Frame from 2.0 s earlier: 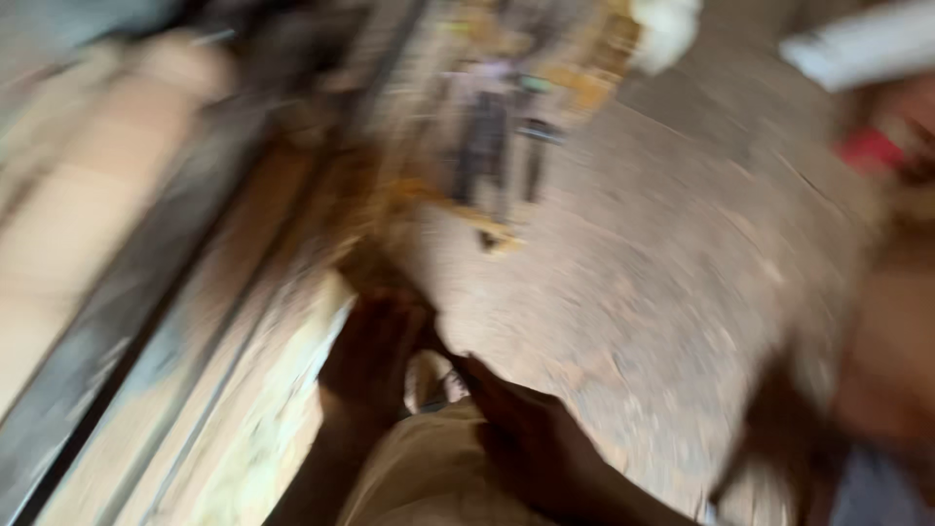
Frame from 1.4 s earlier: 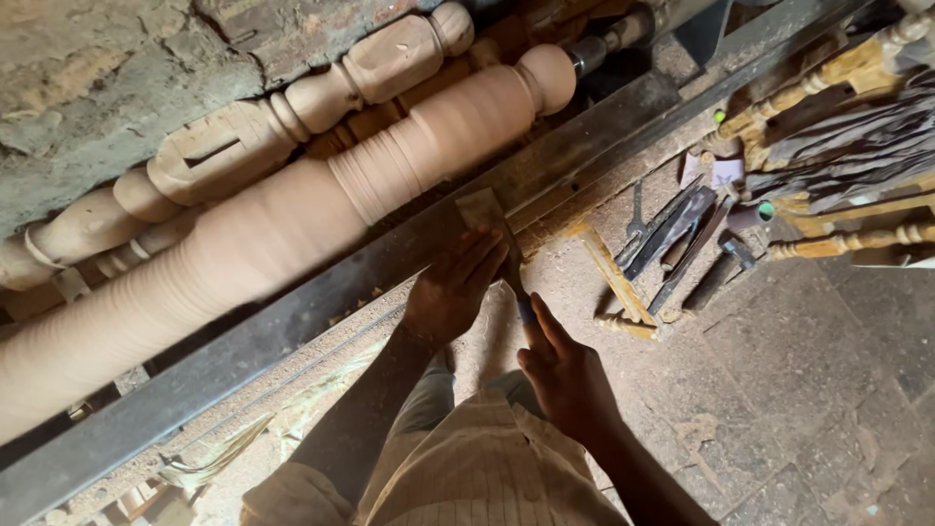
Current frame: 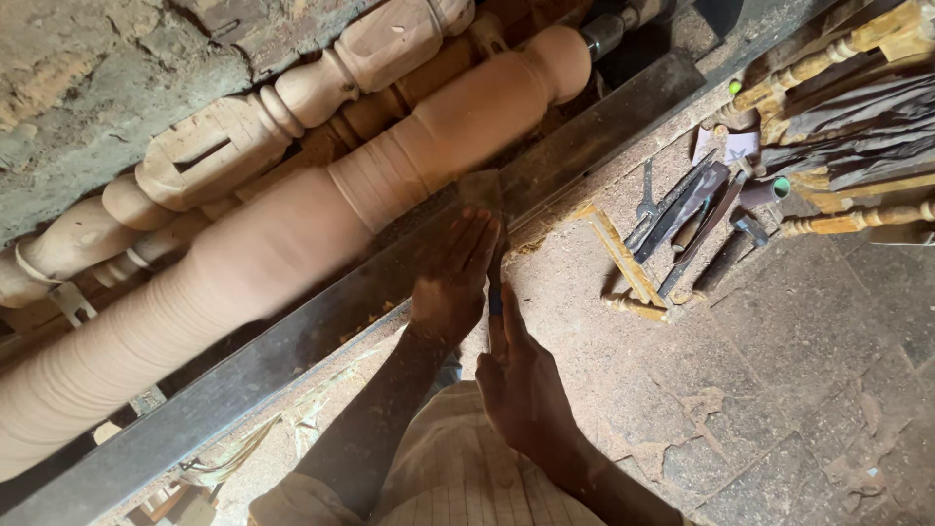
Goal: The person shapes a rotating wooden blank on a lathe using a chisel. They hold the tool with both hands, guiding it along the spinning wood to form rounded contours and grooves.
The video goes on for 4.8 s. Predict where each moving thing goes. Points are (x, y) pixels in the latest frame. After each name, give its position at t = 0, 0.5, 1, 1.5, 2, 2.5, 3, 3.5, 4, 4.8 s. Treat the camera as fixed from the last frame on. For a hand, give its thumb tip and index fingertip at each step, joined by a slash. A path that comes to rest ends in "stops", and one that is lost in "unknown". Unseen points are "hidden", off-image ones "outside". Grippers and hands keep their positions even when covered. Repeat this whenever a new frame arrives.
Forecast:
wide flat chisel with blue-banded handle: (494, 272) (485, 273) (488, 273) (486, 271) (506, 260) (503, 256) (492, 261) (463, 287) (454, 292) (453, 288)
left hand: (479, 260)/(495, 222) (475, 260)/(487, 220) (486, 261)/(491, 221) (478, 265)/(485, 220) (484, 262)/(484, 229) (468, 253)/(477, 221) (470, 254)/(475, 231) (434, 282)/(445, 257) (422, 286)/(434, 259) (429, 263)/(440, 247)
right hand: (483, 362)/(515, 285) (476, 363)/(507, 286) (474, 359)/(509, 281) (473, 354)/(502, 272) (546, 335)/(536, 266) (543, 326)/(528, 244) (532, 344)/(524, 266) (497, 375)/(491, 291) (478, 377)/(475, 292) (481, 365)/(479, 284)

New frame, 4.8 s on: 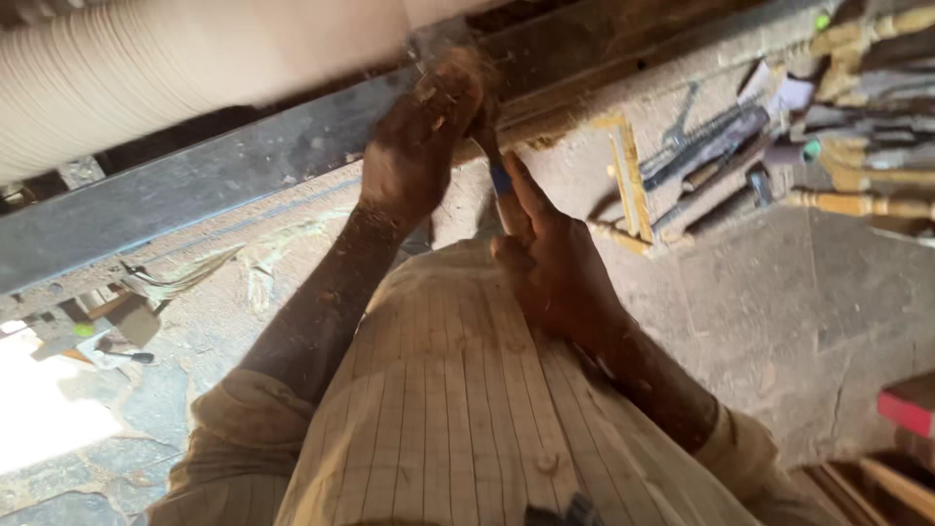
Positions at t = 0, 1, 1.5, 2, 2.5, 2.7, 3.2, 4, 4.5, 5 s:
wide flat chisel with blue-banded handle: (485, 139) (502, 136) (521, 128) (547, 116) (517, 133) (499, 136) (482, 133) (521, 130) (534, 120) (546, 119)
left hand: (460, 104)/(481, 85) (466, 116)/(491, 89) (473, 120)/(510, 79) (514, 105)/(539, 73) (483, 110)/(506, 84) (472, 121)/(489, 92) (443, 119)/(469, 94) (478, 111)/(506, 83) (500, 109)/(525, 71) (515, 116)/(532, 75)
right hand: (496, 232)/(517, 141) (511, 232)/(533, 148) (529, 223)/(553, 137) (555, 211)/(580, 133) (527, 230)/(544, 143) (511, 235)/(530, 142) (495, 234)/(509, 138) (533, 224)/(554, 143) (544, 215)/(567, 137) (557, 225)/(578, 146)

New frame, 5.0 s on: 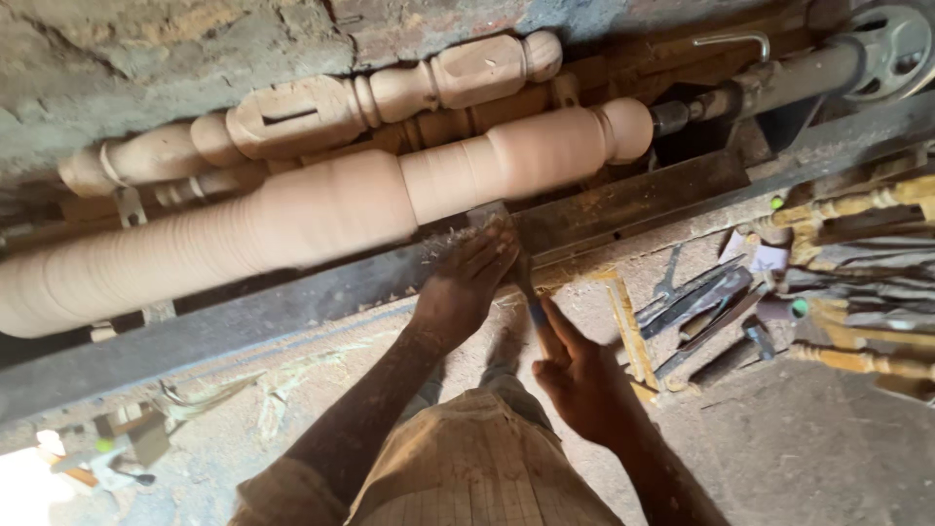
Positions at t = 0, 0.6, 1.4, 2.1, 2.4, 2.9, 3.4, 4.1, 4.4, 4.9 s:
wide flat chisel with blue-banded handle: (524, 281) (489, 285) (493, 263) (490, 272) (480, 289) (477, 292) (516, 289) (662, 248) (666, 242) (679, 228)
left hand: (501, 278)/(512, 248) (462, 290)/(459, 256) (461, 270)/(459, 242) (462, 279)/(454, 250) (448, 288)/(450, 260) (452, 288)/(453, 264) (499, 285)/(510, 251) (633, 252)/(649, 216) (633, 239)/(648, 210) (647, 223)/(650, 213)
right hand: (536, 369)/(553, 302) (539, 348)/(517, 283) (554, 309)/(520, 251) (549, 326)/(512, 262) (530, 352)/(503, 286) (522, 366)/(510, 298) (527, 368)/(541, 308) (676, 315)/(686, 263) (691, 306)/(690, 249) (731, 288)/(713, 234)

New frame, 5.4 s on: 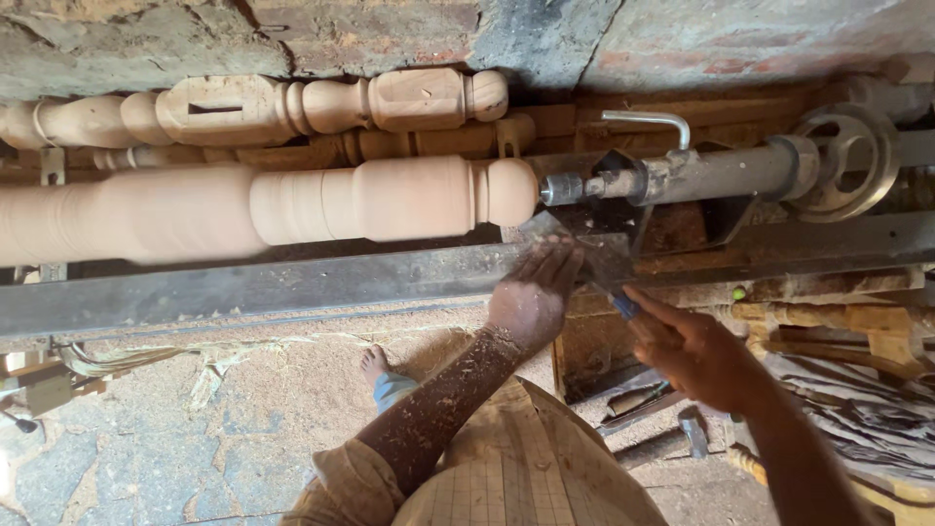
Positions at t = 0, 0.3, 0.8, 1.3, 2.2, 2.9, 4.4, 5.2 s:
wide flat chisel with blue-banded handle: (605, 282) (578, 297) (515, 324) (502, 321) (510, 313) (517, 305) (529, 287) (520, 301)
left hand: (573, 279)/(573, 255) (556, 284)/(563, 267) (500, 306)/(515, 289) (481, 298)/(503, 278) (480, 316)/(489, 281) (480, 308)/(492, 276) (505, 284)/(500, 264) (488, 303)/(491, 270)
right hand: (634, 351)/(636, 286) (601, 378)/(613, 313) (505, 410)/(538, 338) (480, 399)/(519, 329) (540, 393)/(537, 319) (563, 380)/(546, 308) (587, 347)/(561, 288) (563, 378)/(545, 306)

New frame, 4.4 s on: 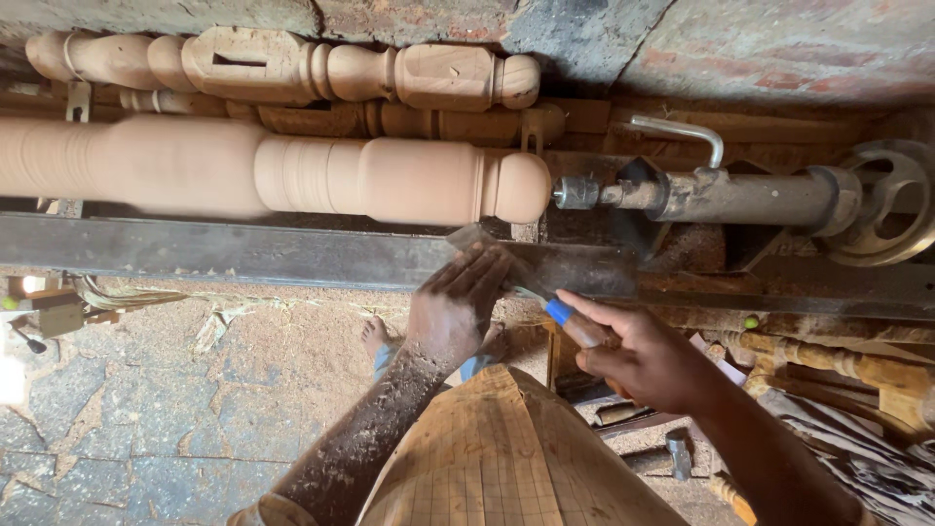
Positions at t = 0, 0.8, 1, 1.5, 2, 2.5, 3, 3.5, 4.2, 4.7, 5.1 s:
wide flat chisel with blue-banded handle: (529, 288) (516, 302) (506, 307) (495, 315) (521, 303) (538, 291) (531, 289) (536, 337) (604, 401) (605, 380) (598, 383)
left hand: (505, 281)/(503, 260) (485, 298)/(491, 265) (476, 302)/(486, 271) (473, 307)/(482, 277) (496, 314)/(491, 271) (498, 294)/(504, 262) (505, 289)/(500, 256) (510, 335)/(522, 304) (440, 396)/(461, 379) (432, 411)/(456, 384) (419, 396)/(435, 374)
right hand: (577, 358)/(562, 294) (547, 386)/(542, 310) (523, 395)/(534, 316) (494, 401)/(518, 327) (554, 386)/(555, 317) (591, 353)/(576, 298) (581, 357)/(565, 291) (551, 422)/(562, 353) (583, 390)/(572, 400) (595, 369)/(624, 390) (598, 407)/(588, 414)

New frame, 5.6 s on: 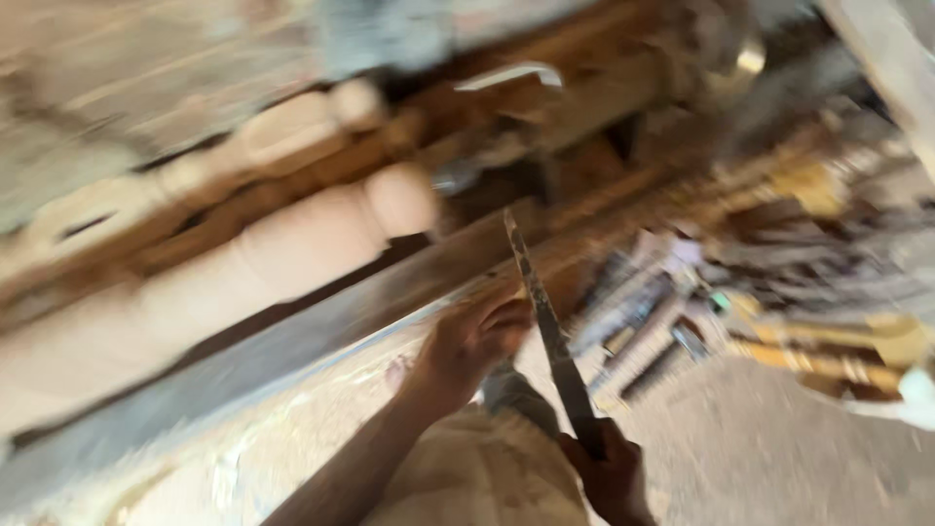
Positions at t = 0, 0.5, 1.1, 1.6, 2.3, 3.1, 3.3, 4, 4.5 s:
long dark pointed turning tool: (555, 343) (536, 316) (541, 331) (520, 336) (508, 344) (502, 344) (504, 342) (537, 313) (540, 283)
left hand: (511, 338)/(513, 292) (452, 310)/(459, 276) (460, 315)/(479, 278) (441, 284)/(456, 258) (439, 295)/(450, 261) (425, 293)/(443, 254) (430, 287)/(444, 252) (468, 283)/(454, 261) (466, 278)/(445, 255)
right hand: (563, 435)/(584, 440) (597, 380)/(610, 364) (623, 415)/(606, 360) (587, 424)/(576, 368) (566, 439)/(560, 380) (546, 434)/(546, 377) (550, 429)/(547, 373) (613, 379)/(594, 327) (631, 319)/(603, 281)

